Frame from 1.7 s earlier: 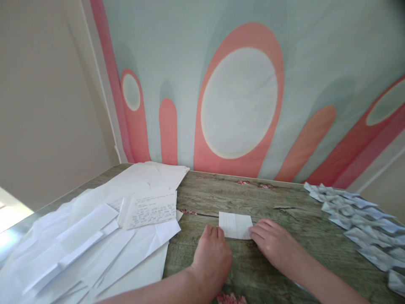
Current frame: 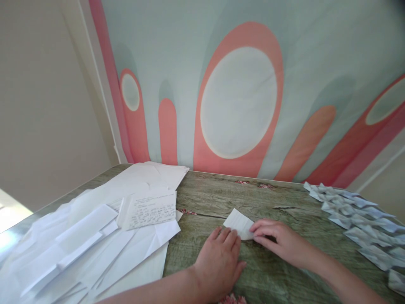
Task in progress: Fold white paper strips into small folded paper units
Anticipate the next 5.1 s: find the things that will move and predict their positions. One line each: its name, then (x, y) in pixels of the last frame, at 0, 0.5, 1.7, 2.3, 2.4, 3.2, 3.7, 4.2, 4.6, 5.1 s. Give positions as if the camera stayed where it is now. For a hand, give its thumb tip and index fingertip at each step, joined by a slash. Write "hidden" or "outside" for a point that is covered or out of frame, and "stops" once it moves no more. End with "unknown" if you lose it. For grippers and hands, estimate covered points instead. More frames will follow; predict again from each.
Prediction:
right hand: (257, 238)/(254, 244) (253, 229)/(257, 238) (252, 226)/(258, 234) (253, 226)/(258, 234) (252, 226)/(258, 234) (252, 226)/(257, 234) (253, 226)/(257, 234) (252, 226)/(257, 234) (253, 226)/(256, 232) (256, 226)/(251, 225)

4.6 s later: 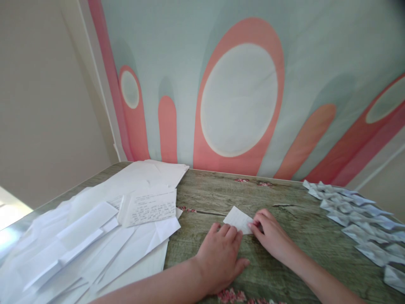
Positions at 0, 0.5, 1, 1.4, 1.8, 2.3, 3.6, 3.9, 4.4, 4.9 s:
left hand: (254, 265)/(243, 235) (251, 259)/(240, 232) (247, 256)/(238, 230) (247, 257)/(239, 230) (248, 256)/(240, 229) (248, 257)/(240, 229) (247, 256)/(239, 231) (245, 253)/(238, 231) (236, 243)/(231, 238) (227, 234)/(232, 228)
right hand: (252, 223)/(255, 229) (255, 223)/(250, 222) (248, 237)/(239, 230) (248, 238)/(239, 230) (251, 239)/(239, 229) (254, 240)/(241, 228) (254, 236)/(241, 226) (251, 235)/(241, 227) (253, 233)/(243, 225) (256, 234)/(243, 225)

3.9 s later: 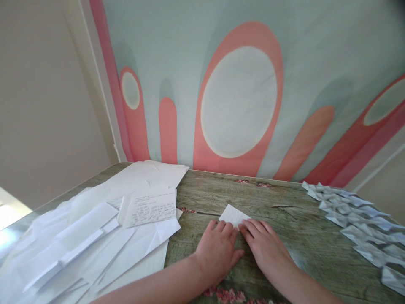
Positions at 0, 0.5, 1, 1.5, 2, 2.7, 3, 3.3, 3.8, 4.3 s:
left hand: (245, 254)/(238, 232) (235, 244)/(231, 239) (227, 234)/(232, 229) (229, 237)/(229, 237) (231, 238)/(234, 235) (235, 243)/(238, 243) (236, 240)/(238, 241) (236, 231)/(237, 235) (232, 226)/(234, 226) (228, 227)/(231, 221)
right hand: (251, 235)/(241, 227) (252, 233)/(243, 226) (256, 235)/(243, 226) (255, 236)/(239, 227) (251, 236)/(237, 228) (247, 232)/(241, 233) (248, 233)/(242, 233) (247, 232)/(241, 232) (255, 235)/(239, 224) (262, 240)/(236, 237)

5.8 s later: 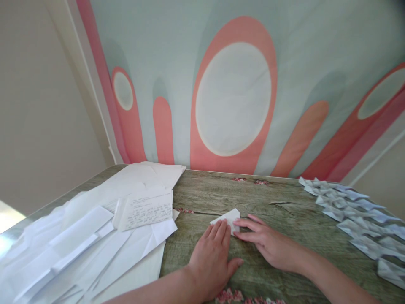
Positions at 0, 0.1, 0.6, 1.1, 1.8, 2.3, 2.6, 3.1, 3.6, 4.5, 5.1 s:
right hand: (258, 242)/(231, 234) (258, 242)/(231, 234) (260, 241)/(232, 234) (265, 244)/(233, 233) (265, 245)/(233, 235) (251, 244)/(233, 239) (244, 243)/(234, 237) (249, 245)/(234, 239) (252, 243)/(233, 240) (251, 243)/(232, 240) (248, 240)/(233, 242)

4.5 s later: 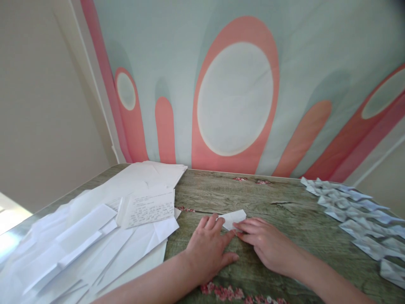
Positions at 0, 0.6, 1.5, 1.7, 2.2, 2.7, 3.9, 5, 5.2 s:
small folded white paper: (232, 220) (231, 220) (231, 220) (231, 220) (232, 220) (232, 220) (234, 226) stops
left hand: (240, 258)/(236, 231) (225, 238)/(218, 226) (236, 249)/(233, 230) (237, 249)/(234, 229) (236, 246)/(233, 227) (235, 245)/(234, 227) (227, 228)/(223, 214) (228, 233)/(223, 217) (227, 233)/(225, 217)
right hand: (252, 241)/(233, 239) (249, 238)/(234, 241) (255, 242)/(234, 237) (256, 242)/(233, 236) (252, 243)/(233, 241) (253, 244)/(234, 244) (244, 225)/(245, 220) (243, 227)/(242, 219) (243, 228)/(239, 220)

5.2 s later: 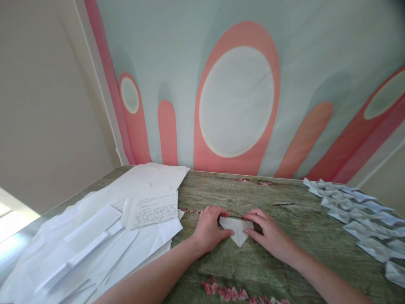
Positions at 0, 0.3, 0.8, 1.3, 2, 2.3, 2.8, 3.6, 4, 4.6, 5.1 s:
left hand: (231, 234)/(228, 218) (230, 233)/(228, 219) (228, 231)/(231, 220) (231, 228)/(230, 224) (224, 225)/(228, 228) (232, 228)/(232, 227) (233, 230)/(234, 232) (231, 238)/(235, 234) (231, 242)/(236, 233) stops
right hand: (246, 230)/(242, 221) (246, 230)/(239, 222) (244, 230)/(238, 223) (243, 230)/(240, 227) (243, 231)/(241, 227) (242, 230)/(240, 227) (247, 228)/(245, 230) (249, 232)/(245, 235) (253, 234)/(243, 231) (251, 235)/(241, 232) (265, 234)/(253, 231)

